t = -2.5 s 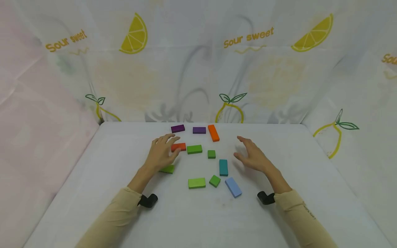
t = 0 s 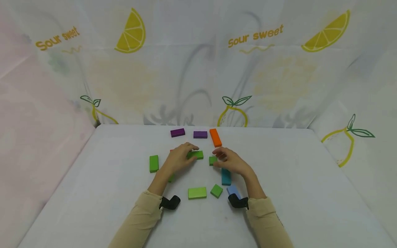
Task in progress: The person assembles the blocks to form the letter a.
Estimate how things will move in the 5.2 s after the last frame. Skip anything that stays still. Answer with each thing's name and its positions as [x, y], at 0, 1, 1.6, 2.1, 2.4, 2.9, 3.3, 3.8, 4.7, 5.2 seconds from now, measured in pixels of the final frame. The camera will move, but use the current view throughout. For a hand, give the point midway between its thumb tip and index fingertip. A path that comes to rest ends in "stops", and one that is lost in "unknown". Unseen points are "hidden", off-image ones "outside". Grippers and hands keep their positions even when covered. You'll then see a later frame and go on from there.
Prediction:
green rectangular block: [197, 155] [197, 156] [199, 158] [202, 158] stops
left hand: [194, 154] [194, 156] [197, 159] [199, 159] stops
right hand: [210, 160] [211, 160] [212, 159] [212, 158] [213, 158] [212, 159] [213, 158] [213, 159] [215, 157] [217, 153]

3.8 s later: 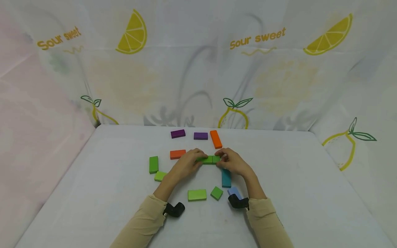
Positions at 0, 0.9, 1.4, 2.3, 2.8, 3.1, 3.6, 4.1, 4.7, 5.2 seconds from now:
right hand: [213, 160] [215, 159] [218, 155] [216, 137] [212, 133] [209, 133] [210, 136] [212, 137] [212, 140] [211, 141]

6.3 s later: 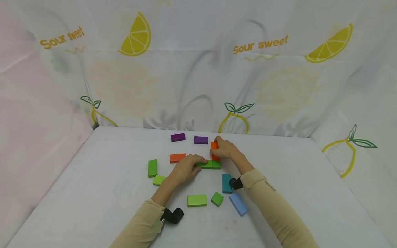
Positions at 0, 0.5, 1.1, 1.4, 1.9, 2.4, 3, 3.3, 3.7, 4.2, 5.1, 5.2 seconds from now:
left hand: [201, 167] [201, 167] [201, 167] [201, 167] [201, 166] [202, 166] [203, 165] [204, 162] [202, 151] [202, 143] stops
right hand: [210, 146] [210, 146] [209, 146] [209, 146] [218, 148] [218, 153] [215, 159] stops

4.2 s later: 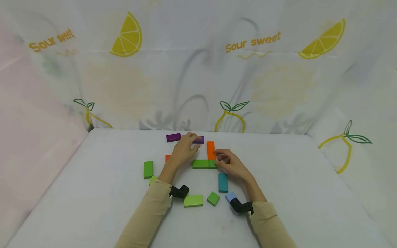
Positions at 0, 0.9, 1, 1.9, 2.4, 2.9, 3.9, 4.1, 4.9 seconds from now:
left hand: [197, 143] [196, 142] [196, 142] [194, 143] [195, 143] [196, 143] [197, 143] [197, 143] [185, 136]

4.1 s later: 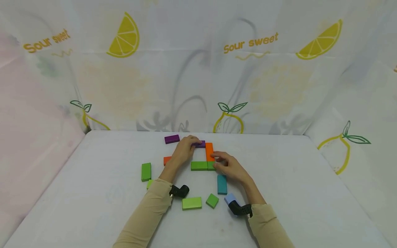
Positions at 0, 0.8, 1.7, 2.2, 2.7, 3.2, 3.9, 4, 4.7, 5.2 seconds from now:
dark plum purple block: [172, 139] [172, 139] [172, 139] [173, 139] [173, 139] [175, 140] [177, 141] [178, 142] [180, 144] [181, 144]
left hand: [195, 145] [183, 138] [172, 138] [171, 139] [172, 139] [173, 140] [175, 141] [176, 141] [180, 144] [181, 145]

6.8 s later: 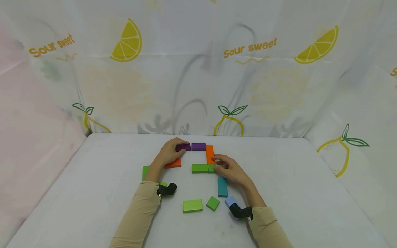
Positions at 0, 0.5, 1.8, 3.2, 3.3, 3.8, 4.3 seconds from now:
left hand: [183, 148] [184, 148] [184, 145] [174, 164] [174, 164] [175, 166] [178, 167]

